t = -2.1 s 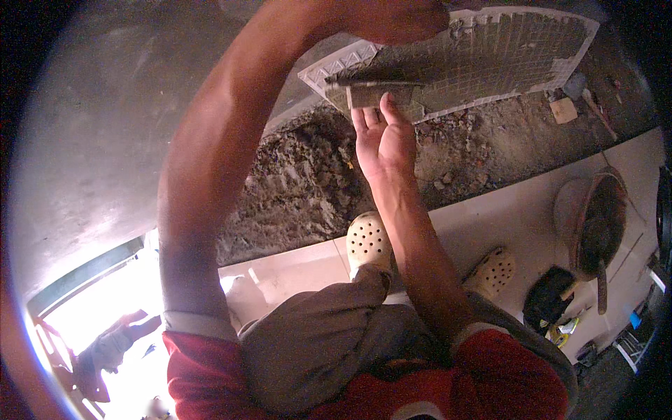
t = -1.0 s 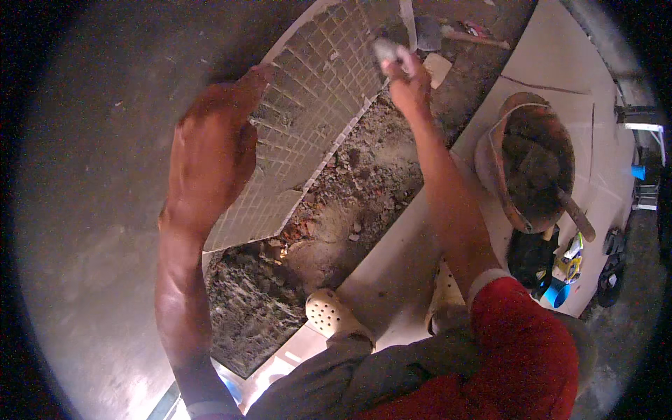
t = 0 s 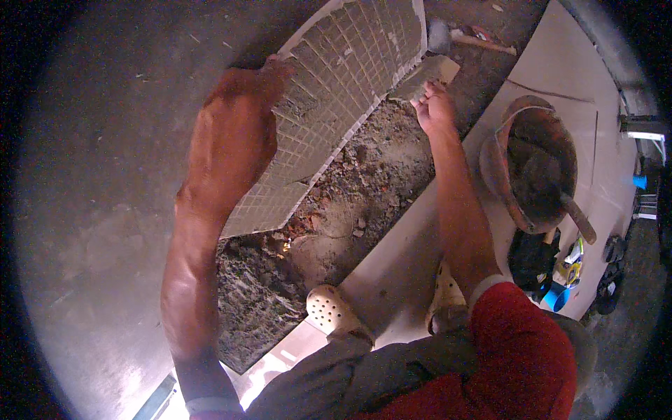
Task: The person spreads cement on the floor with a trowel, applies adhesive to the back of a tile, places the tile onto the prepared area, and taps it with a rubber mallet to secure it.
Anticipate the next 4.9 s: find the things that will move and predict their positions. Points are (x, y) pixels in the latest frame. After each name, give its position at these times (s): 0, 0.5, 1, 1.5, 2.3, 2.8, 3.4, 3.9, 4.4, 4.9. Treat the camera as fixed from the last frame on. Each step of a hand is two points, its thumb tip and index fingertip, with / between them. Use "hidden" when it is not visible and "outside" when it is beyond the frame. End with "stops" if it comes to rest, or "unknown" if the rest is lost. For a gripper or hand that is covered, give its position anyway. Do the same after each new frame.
large beige floor tile: (315, 107) (318, 102) (321, 101) (321, 101) (314, 105) (321, 93) (320, 102) (315, 105) (312, 119) (319, 104)
flat rectangular hand trowel: (418, 80) (409, 44) (420, 4) (424, 12) (402, 62) (310, 140) (401, 39) (389, 92) (349, 91) (304, 169)
left hand: (253, 111)/(285, 68) (251, 110)/(285, 65) (254, 110)/(287, 65) (256, 111)/(288, 67) (255, 110)/(286, 70) (254, 107)/(283, 65) (252, 112)/(287, 70) (252, 111)/(285, 67) (263, 103)/(277, 70) (268, 101)/(281, 69)
right hand: (422, 80)/(423, 78) (410, 40)/(415, 34) (416, 5)/outside (412, 15)/(424, 6) (396, 67)/(404, 61) (325, 151)/(330, 136) (393, 41)/(414, 41) (382, 93)/(393, 86) (351, 98)/(366, 89) (305, 161)/(316, 160)

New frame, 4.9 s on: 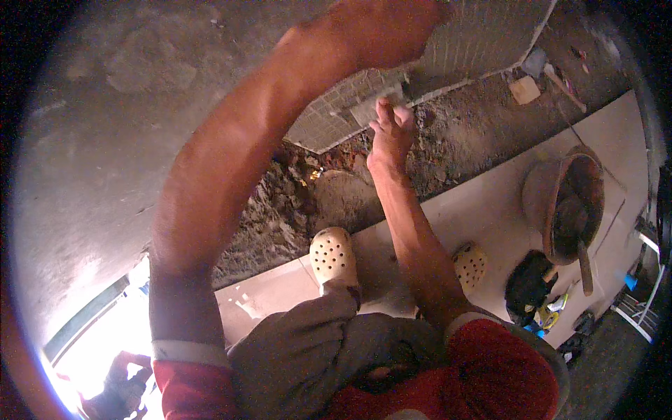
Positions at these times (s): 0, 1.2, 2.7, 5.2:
large beige floor tile: (436, 52) (406, 57) (406, 57) (415, 140)
flat rectangular hand trowel: (375, 105) (302, 103) (588, 203) hidden
left hand: (404, 21)/(426, 4) (235, 188)/(243, 172) (244, 170)/(252, 156) (333, 152)/(325, 141)
right hand: (383, 98)/(387, 103) (329, 118)/(307, 108) (599, 221)/(600, 206) unknown

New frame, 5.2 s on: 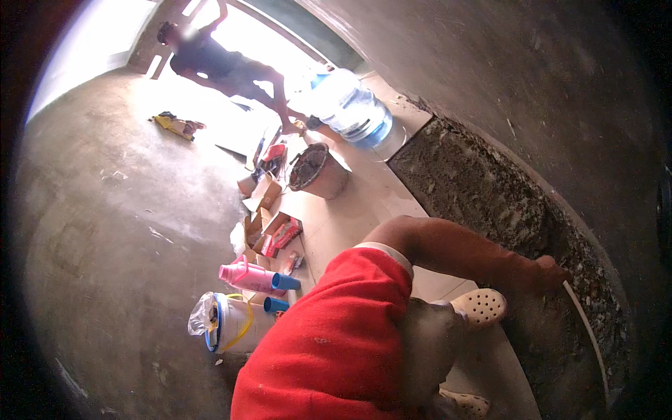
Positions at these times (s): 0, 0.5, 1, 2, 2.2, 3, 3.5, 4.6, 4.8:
large beige floor tile: (567, 352) (577, 353) (564, 366) (513, 303) (500, 281) (457, 197) (458, 191) (457, 191) (460, 187)
left hand: (558, 290)/(562, 279) (521, 287)/(526, 285) (518, 299)/(527, 297) (424, 233)/(424, 228) (415, 228)/(416, 216) (401, 152)/(401, 159) (404, 151)/(403, 158) (404, 157)/(402, 160) (404, 159)/(404, 160)

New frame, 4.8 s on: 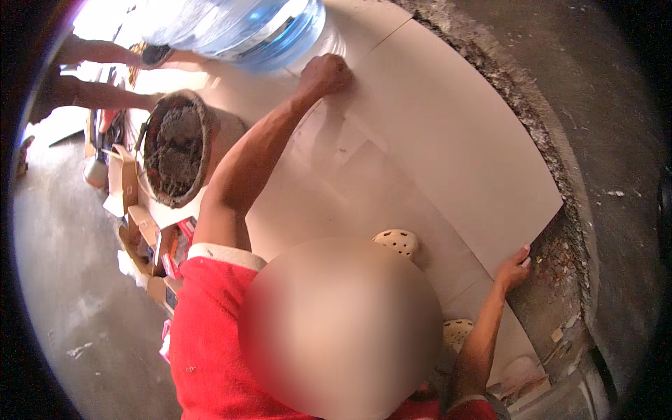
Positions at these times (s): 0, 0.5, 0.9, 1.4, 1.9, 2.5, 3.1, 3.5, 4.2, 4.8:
large beige floor tile: (457, 136) (459, 132) (458, 130) (460, 129) (454, 125) (449, 149) (442, 141) (455, 125) (458, 128) (446, 125)
left hand: (346, 75)/(341, 75) (345, 67)/(344, 66) (346, 66)/(344, 64) (349, 68)/(348, 65) (344, 67)/(341, 63) (339, 67)/(335, 65) (338, 77)/(334, 70) (439, 190)/(439, 128) (443, 185)/(443, 119) (440, 158)/(438, 91)
right hand: (526, 246)/(522, 252) (527, 241)/(523, 249) (526, 240)/(522, 249) (523, 239)/(522, 250) (520, 239)/(521, 248) (515, 236)/(520, 245) (513, 230)/(514, 241) (520, 232)/(517, 245) (525, 232)/(521, 245) (489, 150)/(514, 130)

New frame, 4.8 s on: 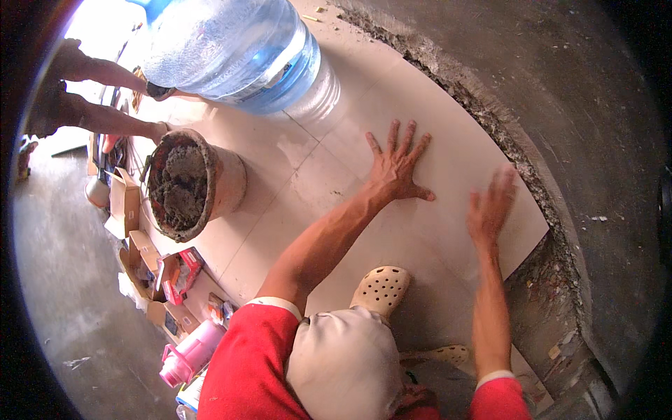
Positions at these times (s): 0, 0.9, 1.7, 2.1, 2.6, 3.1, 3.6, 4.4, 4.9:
large beige floor tile: (441, 152) (441, 152) (441, 152) (435, 168) (443, 169) (443, 166) (443, 175) (437, 174) (441, 167)
left hand: (430, 199)/(427, 134) (405, 211)/(410, 152) (401, 218)/(410, 156) (398, 218)/(405, 154) (405, 226)/(410, 157) (417, 145)/(393, 106) (413, 124)/(384, 94) (411, 123)/(378, 91) (406, 124)/(376, 92)
right hand: (476, 189)/(500, 167) (536, 302)/(546, 277) (505, 314)/(507, 303) (514, 248)/(518, 242) (522, 237)/(523, 245) (532, 244)/(531, 253) (532, 250)/(531, 261) stops

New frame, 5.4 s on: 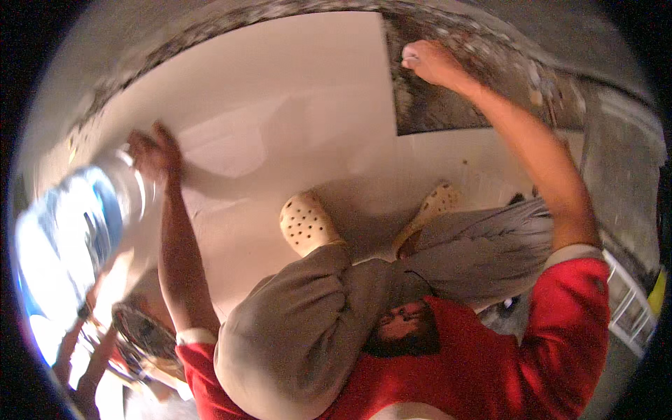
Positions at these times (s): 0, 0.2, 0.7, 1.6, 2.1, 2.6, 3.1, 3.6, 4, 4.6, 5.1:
rubber mallet with wooden handle: hidden hidden hidden (550, 99) (550, 99) (550, 99) (550, 99) (543, 95) (544, 81) (421, 104) (212, 99)
left hand: (160, 122)/(135, 130) (158, 134)/(142, 128) (243, 158)/(213, 120) (235, 170)/(204, 124) (263, 167)/(222, 117) (236, 174)/(206, 130) (217, 249)/(176, 241) (266, 309)/(215, 311) (248, 248)/(204, 244) (193, 105)/(149, 114) (185, 103)/(145, 116)
right hand: (403, 63)/(410, 61) (499, 102)/(500, 97) (462, 206)/(466, 201) (459, 204)/(473, 198) (466, 214)/(475, 208) (468, 196)/(473, 192) (538, 88)/(538, 81) (531, 84)/(533, 76) (538, 84)/(541, 73) (465, 120)/(468, 112) (295, 108)/(299, 120)

